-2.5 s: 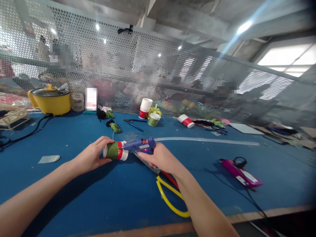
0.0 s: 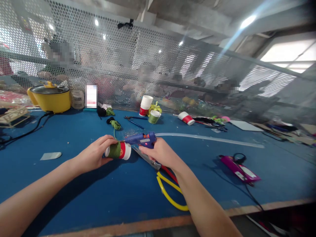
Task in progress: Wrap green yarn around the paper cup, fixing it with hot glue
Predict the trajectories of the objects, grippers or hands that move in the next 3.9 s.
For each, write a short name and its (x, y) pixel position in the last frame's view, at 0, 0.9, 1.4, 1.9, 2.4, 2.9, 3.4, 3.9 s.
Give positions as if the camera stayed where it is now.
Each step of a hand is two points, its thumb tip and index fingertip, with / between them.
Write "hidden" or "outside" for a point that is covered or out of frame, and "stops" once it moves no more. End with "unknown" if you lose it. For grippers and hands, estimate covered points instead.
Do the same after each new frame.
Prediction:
blue hot glue gun: (143, 140) (140, 132) (142, 134) stops
right hand: (140, 147)/(146, 154) (138, 132)/(141, 139) (111, 134)/(116, 144) (115, 133)/(119, 145) (122, 132)/(122, 135) (122, 130)/(123, 133) (120, 135)/(122, 138) (119, 137)/(120, 140)

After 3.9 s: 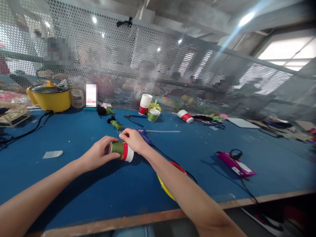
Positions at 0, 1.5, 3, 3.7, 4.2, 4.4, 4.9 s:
yarn-wrapped paper cup: (121, 151) (122, 152) (126, 156) stops
green yarn bundle: (117, 124) (117, 124) (117, 124) (117, 124) (108, 128) (106, 127) (101, 124)
small black yarn bundle: (111, 119) (111, 119) (110, 100) (98, 117) stops
left hand: (119, 153)/(119, 143) (119, 160)/(121, 145) (121, 167)/(126, 148) stops
right hand: (120, 135)/(121, 138) (122, 138)/(123, 140) (109, 102)/(111, 104) (104, 109)/(107, 112) (112, 126)/(113, 126) (112, 130)/(108, 126) (112, 127)/(109, 126)

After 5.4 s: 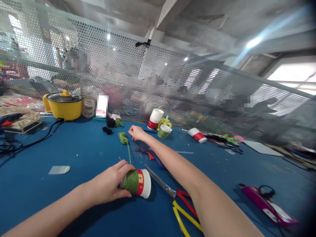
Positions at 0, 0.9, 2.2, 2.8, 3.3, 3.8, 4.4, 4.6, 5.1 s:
yarn-wrapped paper cup: (137, 182) (138, 184) (124, 181) (128, 193) (128, 190) (127, 177) (129, 173) (128, 172) (126, 171)
blue hot glue gun: (146, 151) (146, 151) (146, 151) (146, 151) (146, 151) (146, 151) (170, 156) (175, 169) (176, 189)
green yarn bundle: (123, 138) (112, 136) (126, 124) (129, 128) (122, 125) (125, 130) stops
left hand: (129, 195)/(137, 171) (131, 198)/(138, 173) (117, 185)/(125, 171) (121, 199)/(129, 181) (121, 196)/(128, 178) (125, 186)/(127, 166) (121, 181)/(128, 166) (120, 181)/(127, 165) (123, 180)/(125, 161)
right hand: (129, 133)/(129, 135) (116, 142)/(113, 133) (131, 126)/(131, 129) (134, 103)/(132, 105) (129, 101)/(129, 101) (156, 152)/(161, 155) (161, 157)/(160, 156) (159, 158)/(160, 160) (153, 175)/(157, 183)

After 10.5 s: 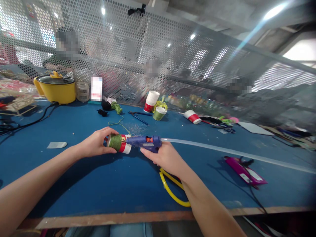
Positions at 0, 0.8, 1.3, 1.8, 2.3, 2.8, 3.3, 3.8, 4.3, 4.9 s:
yarn-wrapped paper cup: (119, 144) (121, 145) (123, 147) (126, 150) (126, 148) (127, 150) (128, 149) stops
blue hot glue gun: (147, 142) (148, 132) (148, 129) (157, 133) stops
left hand: (116, 150)/(119, 136) (115, 151)/(121, 139) (115, 151)/(124, 142) (116, 150)/(128, 144) (117, 151)/(128, 142) (122, 158)/(126, 141) (122, 157)/(128, 142) (124, 155)/(128, 140) stops
right hand: (143, 148)/(146, 154) (143, 139)/(146, 140) (148, 130)/(151, 136) (122, 134)/(126, 139) (128, 132)/(131, 136) (132, 129)/(131, 125) (129, 131)/(129, 128) stops

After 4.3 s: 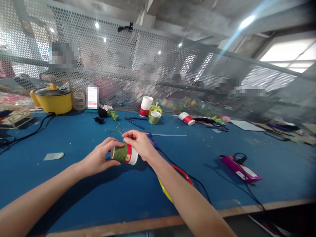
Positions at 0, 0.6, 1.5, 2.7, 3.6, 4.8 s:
yarn-wrapped paper cup: (125, 153) (124, 153) (123, 154) (123, 156) (118, 150) (118, 149)
blue hot glue gun: (151, 138) (151, 138) (151, 138) (144, 136) (144, 136) (143, 140)
left hand: (120, 161)/(124, 146) (120, 161)/(124, 146) (119, 161)/(123, 146) (112, 162)/(124, 147) (111, 154)/(119, 142) (112, 154)/(119, 141)
right hand: (124, 139)/(123, 137) (123, 139)/(123, 137) (122, 140)/(122, 136) (148, 143)/(148, 143) (140, 144)/(141, 148) (140, 148)/(145, 154)

